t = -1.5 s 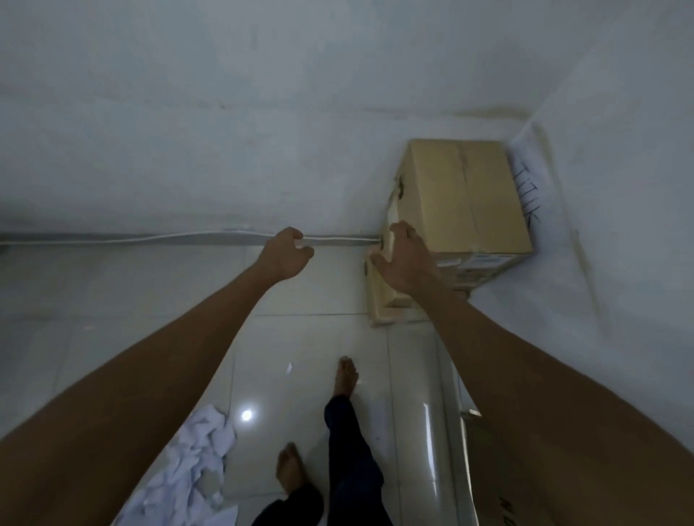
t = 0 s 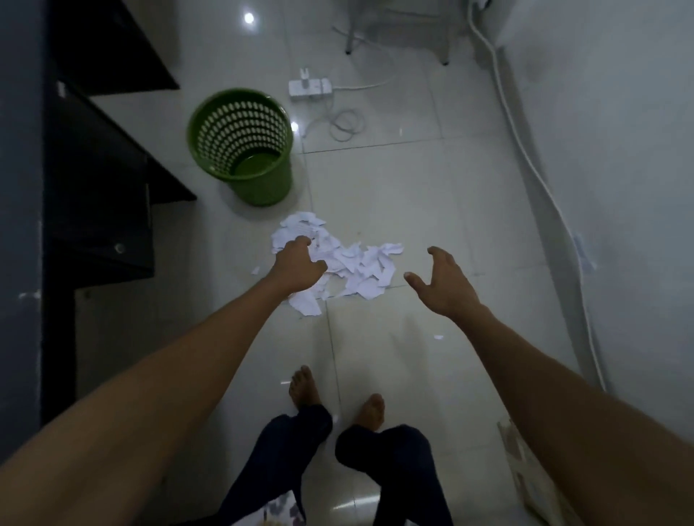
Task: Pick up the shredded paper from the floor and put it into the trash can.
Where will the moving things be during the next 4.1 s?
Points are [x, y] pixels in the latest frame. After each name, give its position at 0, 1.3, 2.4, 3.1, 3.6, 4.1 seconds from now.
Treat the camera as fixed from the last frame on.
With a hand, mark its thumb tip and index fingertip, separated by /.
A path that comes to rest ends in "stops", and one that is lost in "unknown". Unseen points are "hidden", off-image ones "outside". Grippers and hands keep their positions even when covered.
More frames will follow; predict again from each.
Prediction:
pile of torn white paper: [334, 262] [334, 262] [312, 266] [321, 274] [323, 269] [315, 266]
left hand: [324, 263]/[308, 243] [298, 269]/[280, 256] [295, 257]/[271, 239] [303, 264]/[282, 238] [307, 275]/[290, 251] [295, 288]/[284, 273]
right hand: [408, 274]/[433, 249] [320, 261]/[328, 236] [306, 251]/[307, 213] [307, 256]/[306, 219] [319, 264]/[314, 232] [328, 287]/[318, 252]

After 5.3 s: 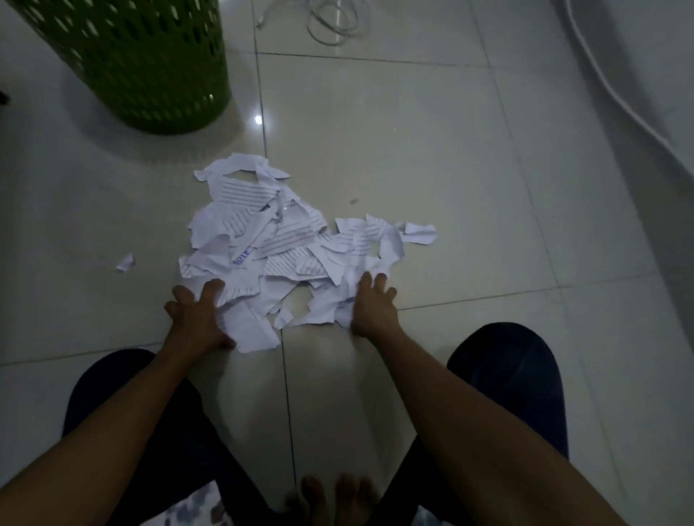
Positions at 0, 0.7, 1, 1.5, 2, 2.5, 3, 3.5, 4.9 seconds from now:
pile of torn white paper: [280, 252] [280, 243] [282, 252] [274, 254] [272, 258] [290, 260] [278, 259] [270, 264] [272, 266]
left hand: [238, 349]/[219, 286] [288, 332]/[274, 252] [285, 322]/[275, 248] [282, 321]/[275, 244] [286, 323]/[274, 246] [270, 314]/[246, 253] [267, 315]/[247, 254] [257, 300]/[245, 258] [272, 308]/[259, 284]
right hand: [359, 306]/[367, 275] [421, 319]/[450, 260] [353, 322]/[387, 262] [433, 314]/[460, 279] [467, 354]/[504, 392] [350, 266]/[372, 254] [292, 289]/[289, 225] [298, 275]/[279, 247] [289, 263]/[275, 263]

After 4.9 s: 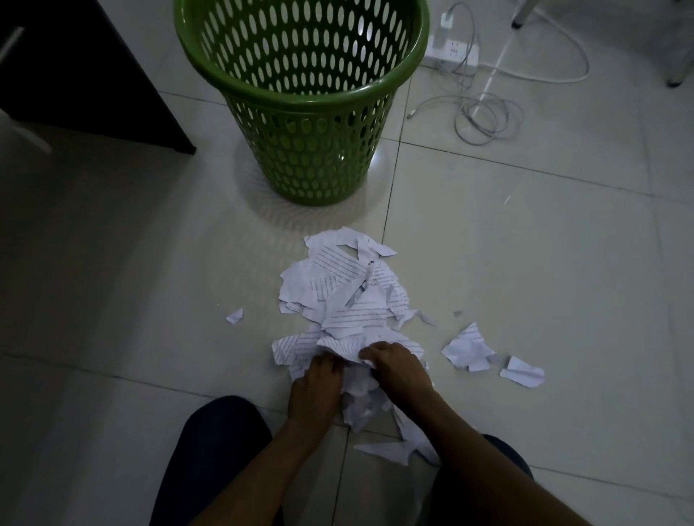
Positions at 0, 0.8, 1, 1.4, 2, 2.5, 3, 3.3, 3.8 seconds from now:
pile of torn white paper: [347, 325] [347, 310] [344, 307] [360, 310] stops
large bunch of torn white paper: hidden hidden hidden [342, 338] [338, 235] [326, 27] outside [314, 20] [312, 101]
left hand: [346, 405]/[340, 374] [333, 395]/[331, 394] [330, 406]/[327, 403] [344, 380]/[344, 359] [337, 273]/[338, 257] [317, 69]/[316, 44] [320, 1]/[315, 2] [313, 34]/[309, 37] [299, 113]/[276, 106]
right hand: [375, 363]/[360, 356] [372, 368]/[368, 361] [371, 370]/[366, 358] [358, 375]/[352, 355] [349, 278]/[352, 261] [342, 89]/[341, 84] [328, 16]/[331, 22] [324, 54]/[323, 50] [334, 122]/[337, 56]

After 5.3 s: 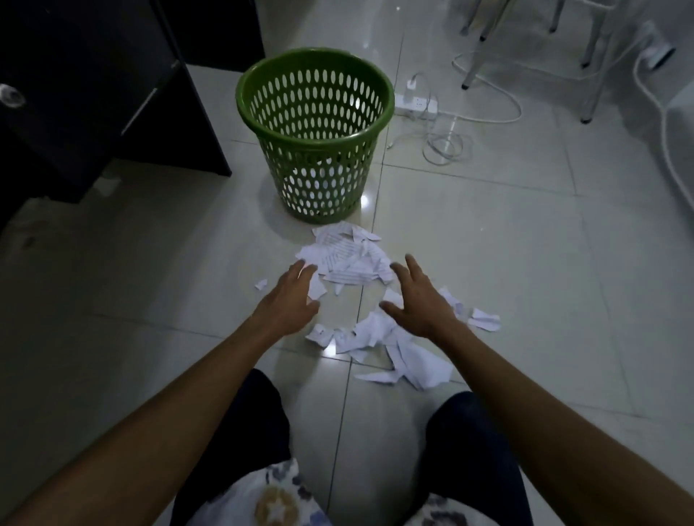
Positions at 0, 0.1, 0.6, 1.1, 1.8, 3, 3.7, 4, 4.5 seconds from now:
pile of torn white paper: [367, 298] [367, 298] [367, 298] [359, 301] [350, 297] [345, 296] [340, 290] [338, 286] [344, 291]
left hand: [318, 301]/[312, 263] [315, 327]/[312, 289] [347, 371]/[331, 318] [389, 376]/[367, 319] [376, 364]/[369, 317] [371, 352]/[357, 307] [364, 331]/[347, 283] [361, 319]/[343, 267] [358, 315]/[351, 291]
right hand: [382, 303]/[394, 262] [390, 331]/[405, 288] [384, 388]/[414, 323] [386, 367]/[414, 310] [411, 318]/[432, 291] [365, 310]/[382, 283] [357, 336]/[356, 270] [364, 316]/[356, 261] [354, 334]/[353, 283]

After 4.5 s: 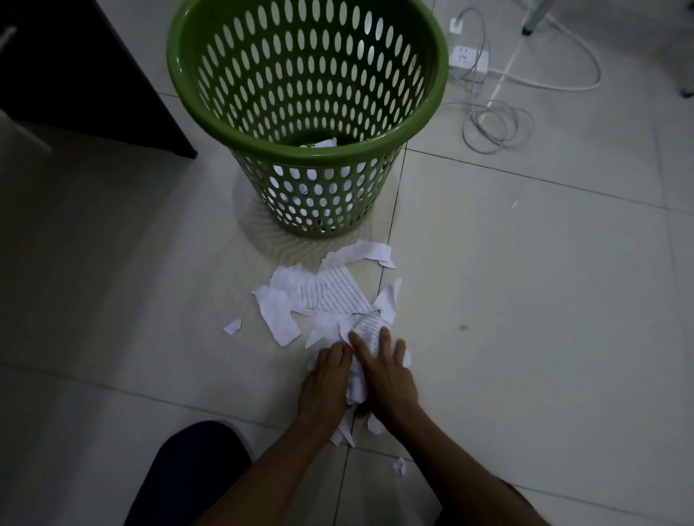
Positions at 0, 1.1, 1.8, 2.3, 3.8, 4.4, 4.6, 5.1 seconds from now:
pile of torn white paper: [342, 331] [348, 344] stops
small bunch of torn white paper: hidden [360, 367] [365, 199] [339, 84] [311, 136] stops
left hand: [359, 378]/[351, 340] [364, 399]/[360, 375] [359, 218]/[344, 223] [339, 61]/[314, 78] [278, 110]/[285, 96] [298, 216]/[306, 175] [288, 328]/[290, 282] [270, 438]/[270, 393]
right hand: [352, 402]/[354, 330] [364, 394]/[361, 370] [365, 223]/[366, 212] [339, 96]/[335, 73] [331, 96]/[328, 70] [376, 174]/[374, 137] [393, 293]/[388, 252] [406, 454]/[405, 428]

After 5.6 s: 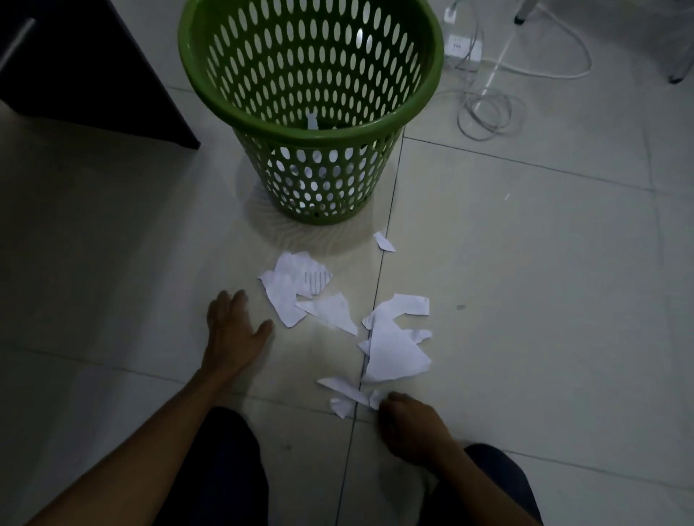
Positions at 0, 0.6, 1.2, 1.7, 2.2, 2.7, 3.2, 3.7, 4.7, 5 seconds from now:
pile of torn white paper: [352, 325] [361, 336] [352, 346] [353, 347] [341, 360] [337, 362] [335, 367] [335, 363] [353, 227] [332, 91]
left hand: [268, 324]/[238, 294] [351, 342]/[326, 295] [323, 435]/[283, 345] [298, 440]/[295, 345] [324, 405]/[308, 324] [356, 401]/[328, 325] [337, 376]/[336, 343] [331, 360]/[338, 343] [340, 238]/[352, 215] [311, 81]/[325, 78]
right hand: [381, 417]/[385, 419] [372, 272]/[395, 234] [355, 314]/[368, 283] [388, 321]/[423, 306] [347, 395]/[381, 309] [332, 375]/[337, 308] [339, 375]/[337, 334] [342, 365]/[339, 351] [333, 243]/[357, 245] [322, 79]/[330, 75]

